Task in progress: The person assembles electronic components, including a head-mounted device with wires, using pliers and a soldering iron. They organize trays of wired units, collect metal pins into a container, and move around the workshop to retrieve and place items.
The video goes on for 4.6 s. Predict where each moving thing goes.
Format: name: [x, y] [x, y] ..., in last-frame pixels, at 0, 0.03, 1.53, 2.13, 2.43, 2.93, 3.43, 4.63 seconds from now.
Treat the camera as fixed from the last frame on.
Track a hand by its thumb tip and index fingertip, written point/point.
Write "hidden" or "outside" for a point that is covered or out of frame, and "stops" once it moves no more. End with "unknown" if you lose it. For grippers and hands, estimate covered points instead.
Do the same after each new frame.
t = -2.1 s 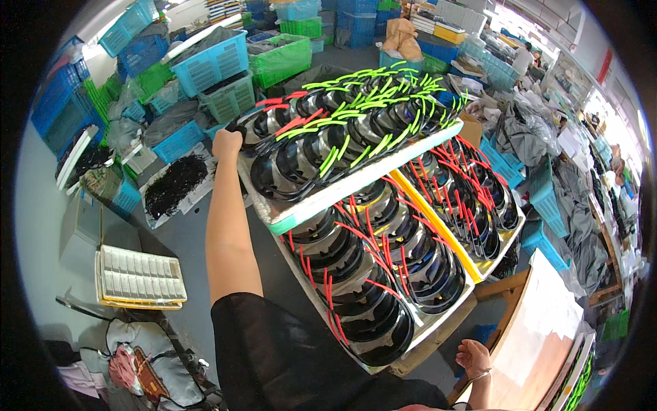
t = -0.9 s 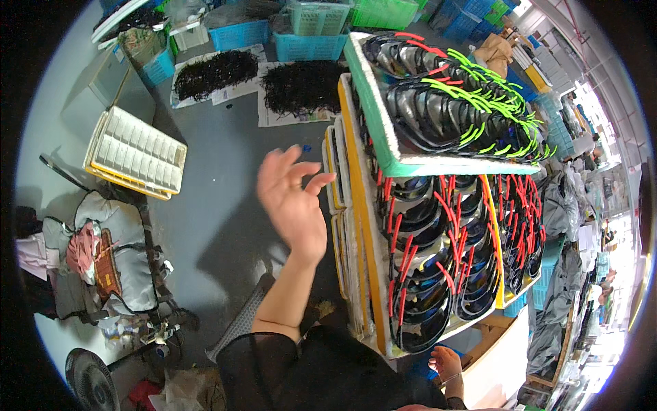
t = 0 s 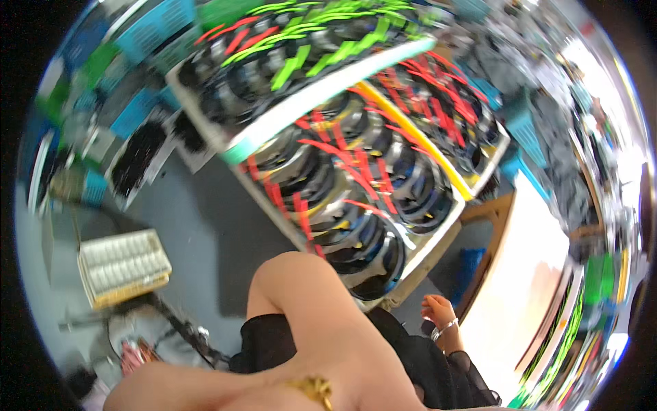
white tray of green-tipped sunglasses with yellow tape: [554, 344] [554, 344] [566, 351] [537, 347] [532, 347] [524, 350] [530, 357] [499, 207]
white tray of green-tipped sunglasses: [542, 327] [542, 327] [562, 341] [532, 324] [524, 323] [527, 349] stops
right hand: [430, 296]/[425, 297] [430, 297]/[424, 298] [521, 360]/[520, 360] [486, 343]/[484, 344] [462, 352]/[473, 351] [517, 410]/[514, 407] [508, 397]/[503, 386] [519, 256]/[512, 239]

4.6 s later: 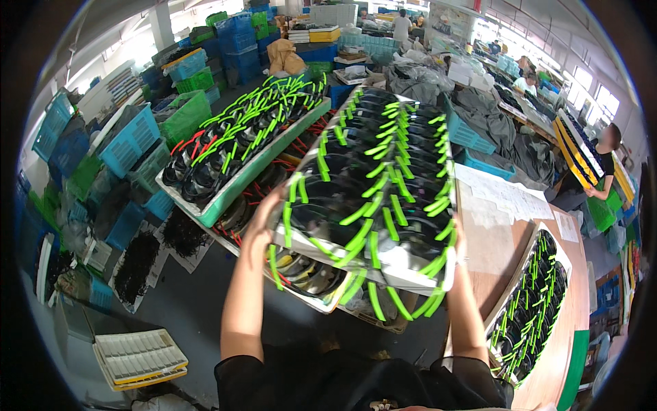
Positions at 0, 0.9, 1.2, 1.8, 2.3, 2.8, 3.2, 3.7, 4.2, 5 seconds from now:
white tray of green-tipped sunglasses with yellow tape: [372, 180] [340, 167] [356, 183] [474, 197] stops
white tray of green-tipped sunglasses: [529, 303] [529, 303] [529, 303] [529, 303] [549, 309] [554, 306] [542, 306] [511, 207] [318, 111] [328, 124]
left hand: [279, 186]/[295, 181] [208, 230]/[219, 225] [220, 248]/[215, 243] [367, 310]/[363, 306] [400, 315]/[395, 312] [486, 291]/[486, 305] [494, 304]/[498, 301] [469, 236]/[464, 228] [293, 159]/[292, 162] [329, 167]/[316, 173]
right hand: [454, 217]/[443, 210] [347, 235]/[364, 221] [412, 264]/[411, 257] [518, 391]/[513, 395] [518, 378]/[508, 378] [516, 387]/[513, 380] [525, 374]/[518, 368] [551, 295]/[541, 285] [436, 119]/[422, 117] [440, 139]/[422, 143]

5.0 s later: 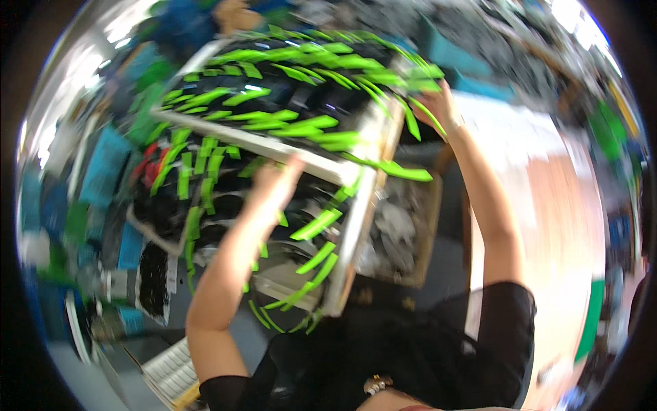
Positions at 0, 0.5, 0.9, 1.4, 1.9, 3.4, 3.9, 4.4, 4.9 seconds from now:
white tray of green-tipped sunglasses: [287, 98] [560, 305] stops
left hand: [301, 157]/[289, 160] [191, 289]/[191, 276] [374, 292]/[367, 261] [451, 329]/[465, 317] [481, 361]/[491, 356] [471, 409]/[471, 410] outside outside [491, 370]/[495, 365]
right hand: [440, 82]/[417, 87] [458, 295]/[456, 292] [464, 308]/[462, 306] [468, 372]/[467, 369] outside outside outside outside outside

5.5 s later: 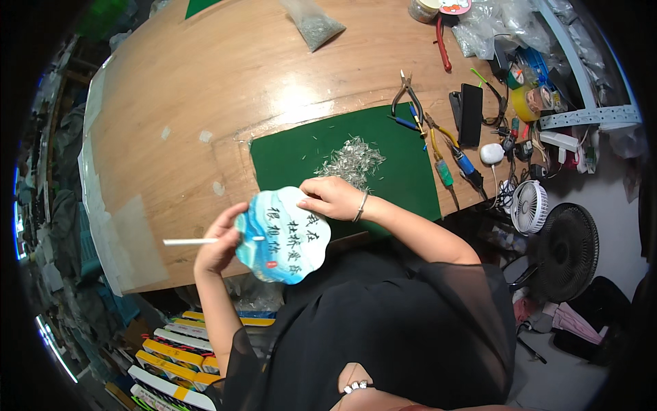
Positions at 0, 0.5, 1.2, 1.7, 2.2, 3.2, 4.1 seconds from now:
blue and white paddle fan: [281, 235] [255, 241] [283, 240] [294, 238] [321, 213] [315, 219] [286, 228]
pile of small metal pins: [351, 163] [335, 188] [337, 199] [335, 197] [331, 175] [319, 198] [292, 221]
left hand: [239, 229]/[245, 202] [226, 259]/[230, 246] [266, 256]/[267, 249] [284, 258]/[275, 247] [316, 226]/[300, 207] [309, 232]/[307, 223] [271, 237]/[276, 227]
right hand: [303, 207]/[304, 196] [344, 185]/[338, 157] [344, 198]/[321, 188] [352, 199]/[332, 179] [330, 196]/[328, 172] [321, 230]/[306, 217] [330, 204]/[339, 170]

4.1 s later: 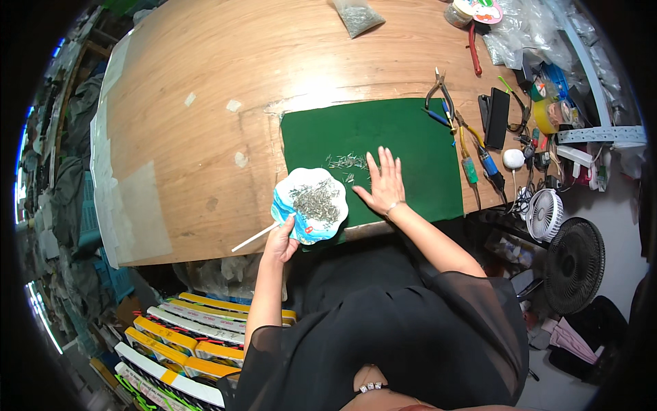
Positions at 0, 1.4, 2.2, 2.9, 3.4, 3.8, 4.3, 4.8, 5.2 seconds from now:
blue and white paddle fan: [310, 206] [313, 208] [294, 208] [294, 215] [292, 235] [296, 219] [292, 219] [332, 179] [332, 137]
pile of small metal pins: [315, 201] [319, 205] [298, 206] [298, 213] [296, 233] [301, 216] [298, 217] [337, 177] [337, 135]
left hand: [291, 215]/[297, 206] [298, 218]/[300, 209] [277, 221]/[286, 211] [276, 228]/[285, 217] [273, 247]/[279, 236] [276, 232]/[284, 220] [276, 232]/[282, 218] [311, 188]/[316, 178] [319, 150]/[323, 140]
right hand: [357, 187]/[371, 153] [316, 194]/[311, 163] [361, 190]/[362, 179] [342, 192]/[339, 180] [340, 194]/[345, 189] [342, 200]/[341, 195] [338, 210]/[342, 205] [479, 133]/[499, 122] [381, 23]/[384, 11]

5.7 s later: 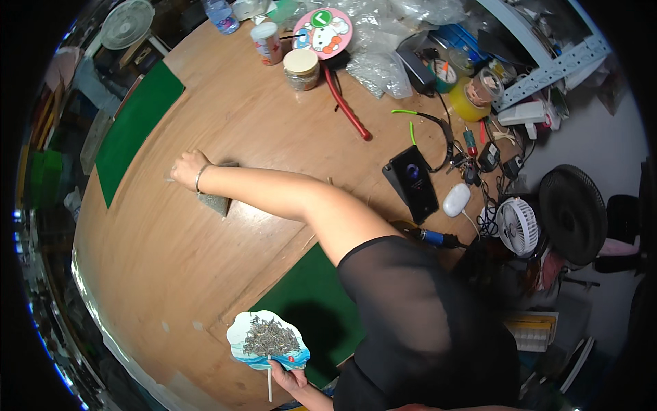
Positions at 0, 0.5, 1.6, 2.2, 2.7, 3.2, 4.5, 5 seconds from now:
blue and white paddle fan: [268, 342] [276, 324] [246, 263] [247, 253] [234, 254] [280, 315] [309, 280] [310, 280]
clear plastic bag of metal pins: [210, 193] [232, 203] [245, 197] [243, 201] [242, 199] [247, 206] [302, 92] [299, 94]
pile of small metal pins: [270, 338] [280, 320] [247, 254] [245, 250] hidden hidden hidden hidden
left hand: [268, 362]/[266, 344] [271, 347]/[266, 328] [242, 291]/[237, 277] [231, 274]/[230, 264] [228, 275]/[222, 264] [282, 332]/[274, 323] [312, 299]/[301, 291] [312, 298]/[303, 291]
right hand: [183, 180]/[181, 178] [249, 212]/[243, 215] [254, 190]/[251, 180] [245, 202]/[243, 188] [243, 210]/[242, 191] [252, 217]/[245, 198] [295, 74]/[299, 73] [285, 70]/[288, 68]

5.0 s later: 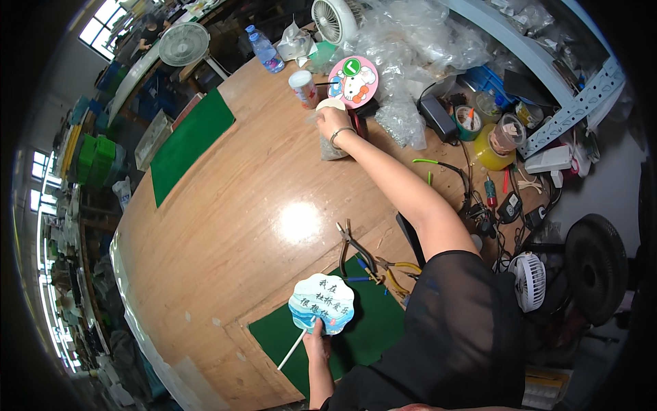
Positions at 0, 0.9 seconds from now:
right hand: [316, 120]/[321, 117] [324, 128]/[332, 132]

